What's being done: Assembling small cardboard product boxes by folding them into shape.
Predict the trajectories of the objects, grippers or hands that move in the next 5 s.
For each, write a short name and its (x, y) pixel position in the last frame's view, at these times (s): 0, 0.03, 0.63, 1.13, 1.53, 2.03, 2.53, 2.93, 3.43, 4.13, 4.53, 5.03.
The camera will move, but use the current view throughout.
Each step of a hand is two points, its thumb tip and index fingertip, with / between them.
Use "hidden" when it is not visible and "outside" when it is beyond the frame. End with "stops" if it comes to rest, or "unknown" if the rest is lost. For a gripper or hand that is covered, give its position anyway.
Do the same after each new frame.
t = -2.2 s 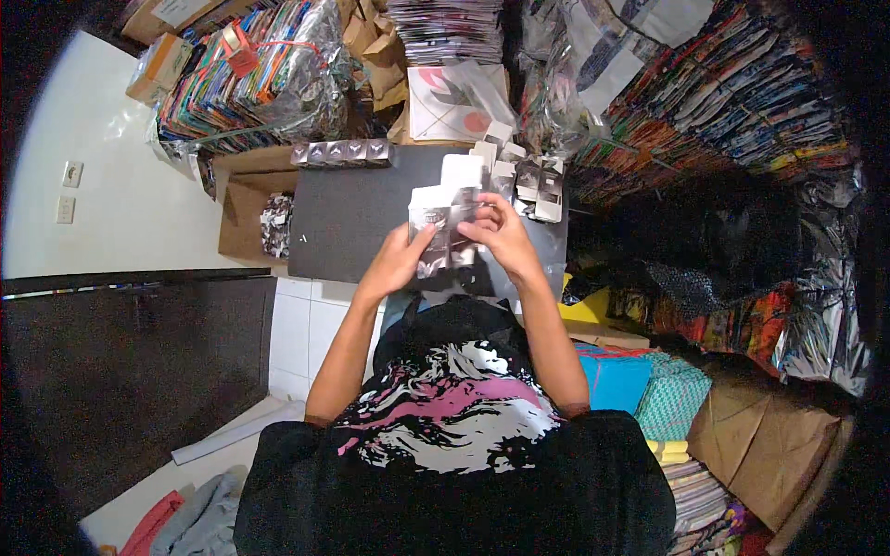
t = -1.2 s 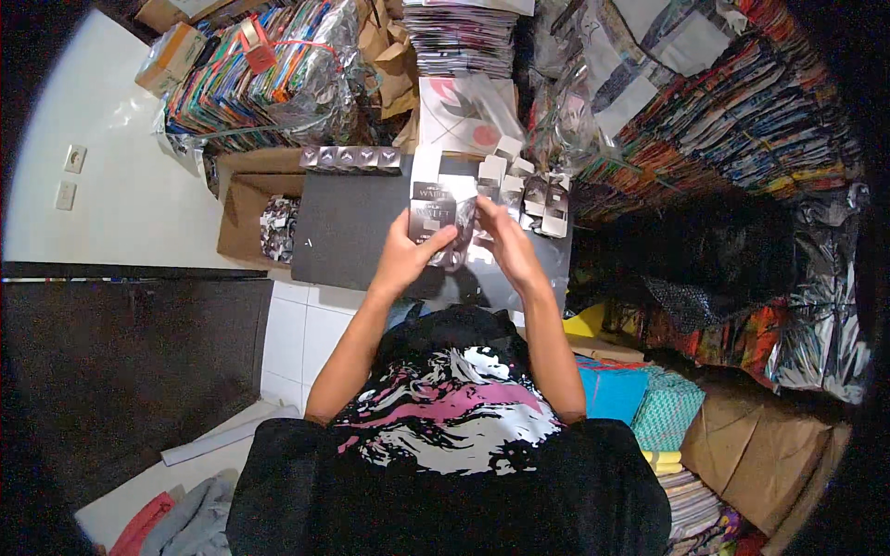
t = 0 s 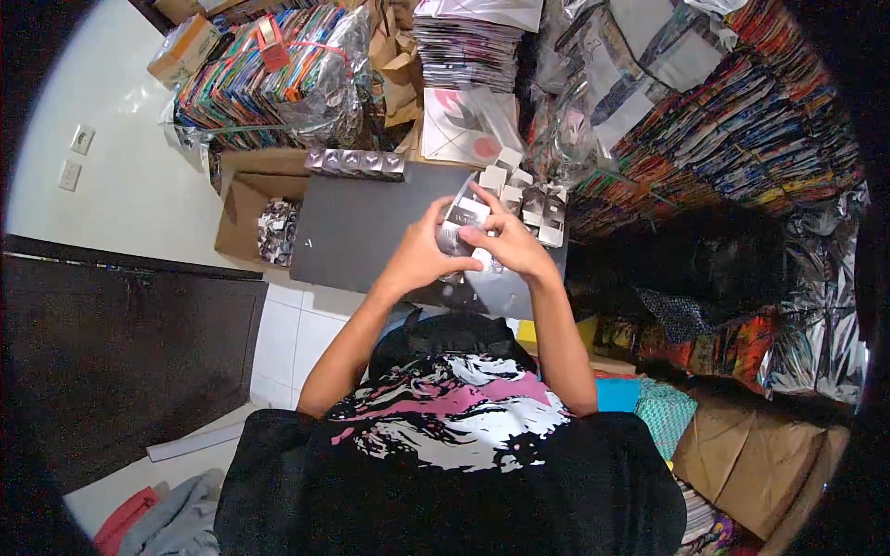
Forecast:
small dark printed cardboard box with white interior: (462, 227) (461, 227) (440, 201) (435, 199) (412, 220) (368, 250) (368, 244) (374, 242) (381, 236) (364, 216) stops
left hand: (480, 268)/(453, 200) (480, 268)/(453, 201) (447, 231)/(423, 181) (447, 216)/(427, 188) (417, 224)/(411, 220) (371, 254)/(369, 254) (370, 246)/(372, 245) (376, 243)/(377, 241) (380, 236)/(382, 236) (365, 224)/(367, 202) (378, 245)/(347, 181) (352, 209)/(358, 197)
right hand: (462, 236)/(464, 237) (461, 237)/(463, 237) (475, 220)/(473, 210) (441, 244)/(442, 225) (450, 278)/(449, 264) (450, 227)/(456, 217) (404, 287)/(407, 269) (400, 274)/(404, 262) (421, 292)/(424, 288) (370, 225)/(377, 197) (367, 224)/(374, 200) (389, 208)/(401, 191)

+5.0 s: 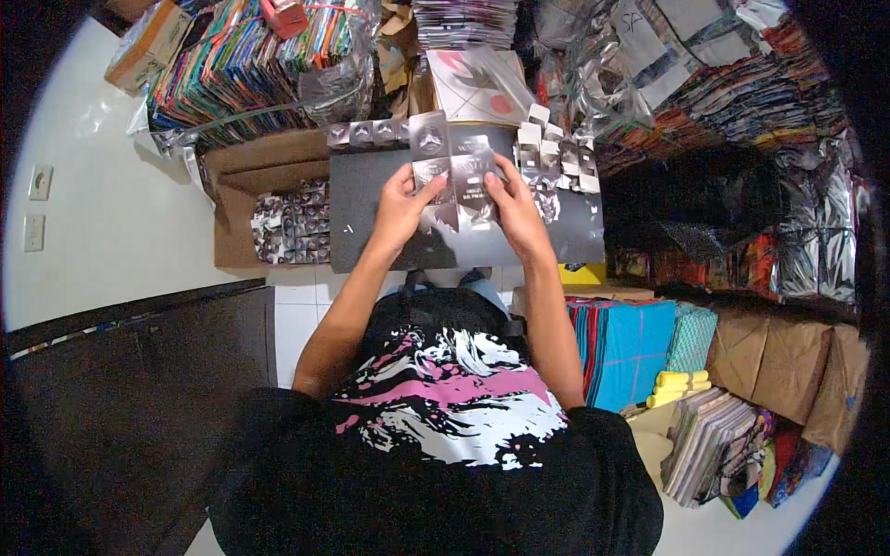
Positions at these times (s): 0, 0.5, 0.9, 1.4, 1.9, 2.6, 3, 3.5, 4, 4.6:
small dark printed cardboard box with white interior: (453, 183) (433, 175) (437, 188) (457, 181) (456, 190) (435, 193) (432, 208) (436, 214) (432, 210) (430, 210)
left hand: (442, 178)/(437, 165) (413, 161)/(436, 166) (404, 166)/(448, 177) (445, 223)/(426, 168) (464, 230)/(451, 160) (450, 204)/(427, 153) (449, 214)/(409, 144) (450, 229)/(419, 167) (445, 235)/(419, 176) (441, 235)/(412, 164)
right hand: (485, 174)/(483, 155) (451, 202)/(467, 150) (454, 192)/(455, 160) (488, 182)/(489, 178) (480, 181)/(473, 192) (450, 198)/(451, 163) (451, 206)/(448, 176) (458, 213)/(452, 191) (443, 231)/(440, 217) (452, 227)/(455, 215)

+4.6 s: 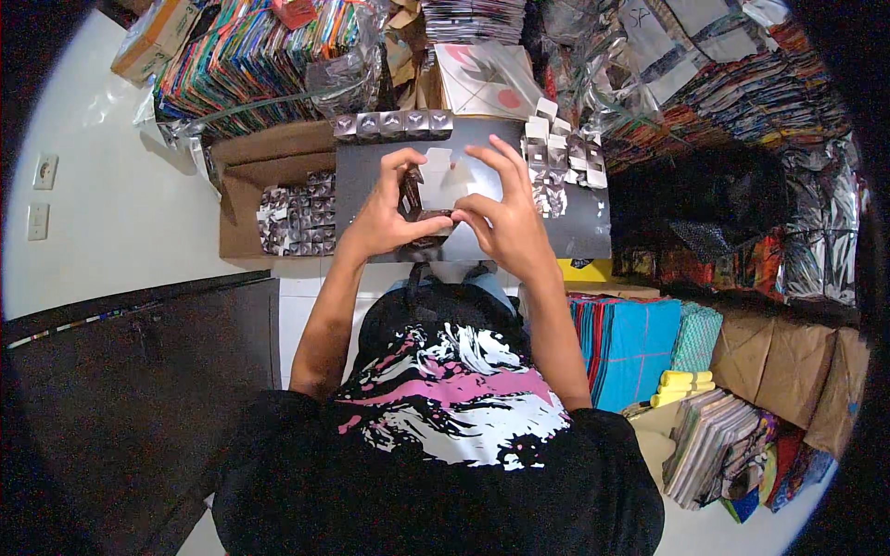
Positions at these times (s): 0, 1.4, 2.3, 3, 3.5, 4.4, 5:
small dark printed cardboard box with white interior: (435, 199) (444, 194) (425, 172) (449, 192) (454, 218) (460, 231) (463, 235)
left hand: (447, 225)/(418, 152) (455, 222)/(439, 164) (434, 175)/(414, 143) (462, 215)/(435, 141) (457, 245)/(422, 149) (449, 247)/(462, 182) (447, 261)/(459, 180)
right hand: (457, 216)/(461, 205) (439, 230)/(444, 213) (441, 210)/(433, 193) (479, 188)/(479, 160) (514, 165)/(499, 152) (482, 194)/(474, 191) (479, 195)/(476, 194)

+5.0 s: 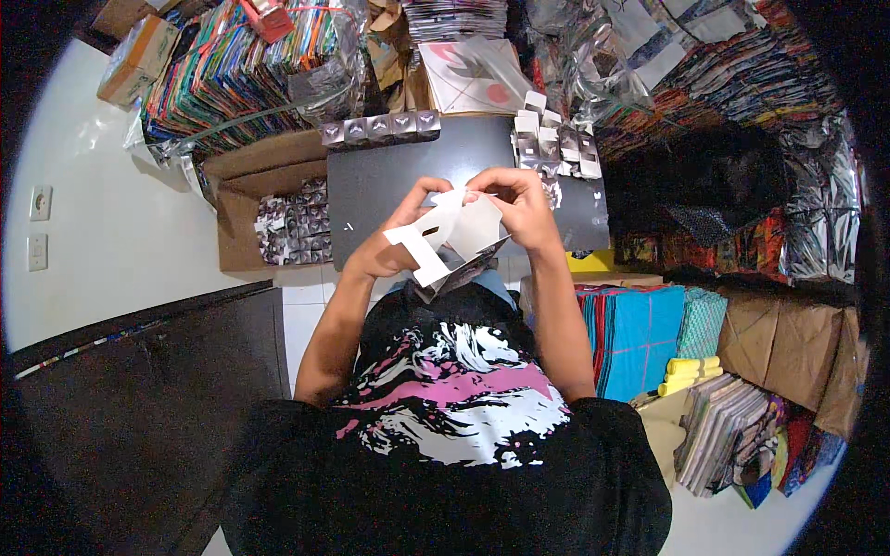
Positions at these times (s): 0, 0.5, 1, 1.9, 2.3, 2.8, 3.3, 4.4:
small dark printed cardboard box with white interior: (452, 239) (444, 231) (445, 206) (437, 223) (426, 218) (418, 225) (422, 214) (421, 218)
left hand: (437, 266)/(445, 182) (433, 253)/(437, 177) (451, 228)/(428, 168) (452, 237)/(429, 170) (440, 246)/(431, 169) (421, 252)/(405, 144) (415, 264)/(423, 188) (412, 254)/(419, 191)
right hand: (466, 197)/(463, 196) (478, 207)/(483, 204) (493, 174)/(483, 155) (465, 213)/(467, 183) (455, 215)/(442, 196) (446, 245)/(433, 232) (454, 223)/(449, 211) (439, 255)/(431, 237)

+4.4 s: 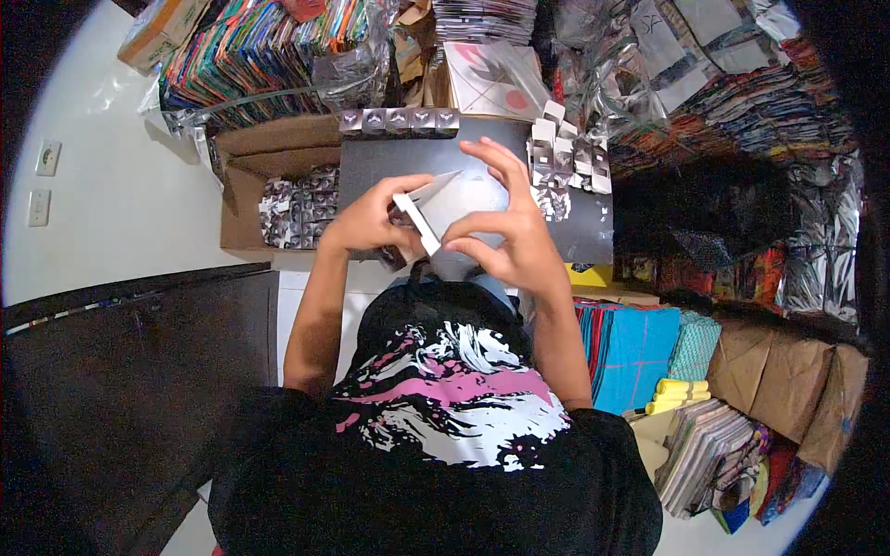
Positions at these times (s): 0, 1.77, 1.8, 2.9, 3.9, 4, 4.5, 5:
small dark printed cardboard box with white interior: (438, 213) (449, 224) (448, 225) (447, 258) (449, 252) (448, 251) (447, 256) (442, 266)
left hand: (423, 247)/(437, 185) (452, 253)/(446, 196) (453, 258)/(448, 201) (435, 285)/(451, 243) (444, 279)/(455, 230) (443, 282)/(452, 233) (449, 286)/(450, 242) (446, 290)/(446, 250)
right hand: (453, 251)/(448, 231) (478, 217)/(472, 186) (477, 215)/(470, 188) (469, 262)/(455, 240) (472, 232)/(470, 231) (469, 228)/(467, 227) (459, 242)/(454, 236) (453, 250)/(449, 243)

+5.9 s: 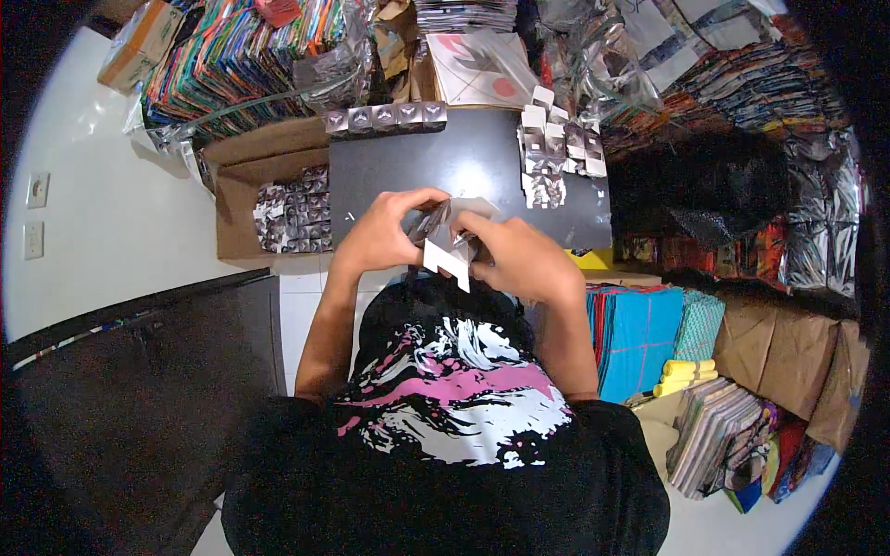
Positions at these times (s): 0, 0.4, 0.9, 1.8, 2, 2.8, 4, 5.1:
small dark printed cardboard box with white interior: (452, 239) (441, 226) (457, 214) (453, 197) (454, 193) (499, 157) (555, 167) (506, 176)
left hand: (443, 257)/(448, 204) (440, 239)/(431, 188) (456, 227)/(457, 182) (460, 219)/(438, 175) (463, 218)/(437, 171) (516, 181)/(474, 132) (567, 202)/(546, 164) (528, 199)/(489, 154)
right hand: (479, 263)/(459, 228) (468, 251)/(459, 208) (464, 216)/(464, 217) (480, 181)/(480, 181) (489, 176)/(489, 170) (523, 212)/(524, 160) (577, 157)/(571, 146) (524, 151)/(515, 145)

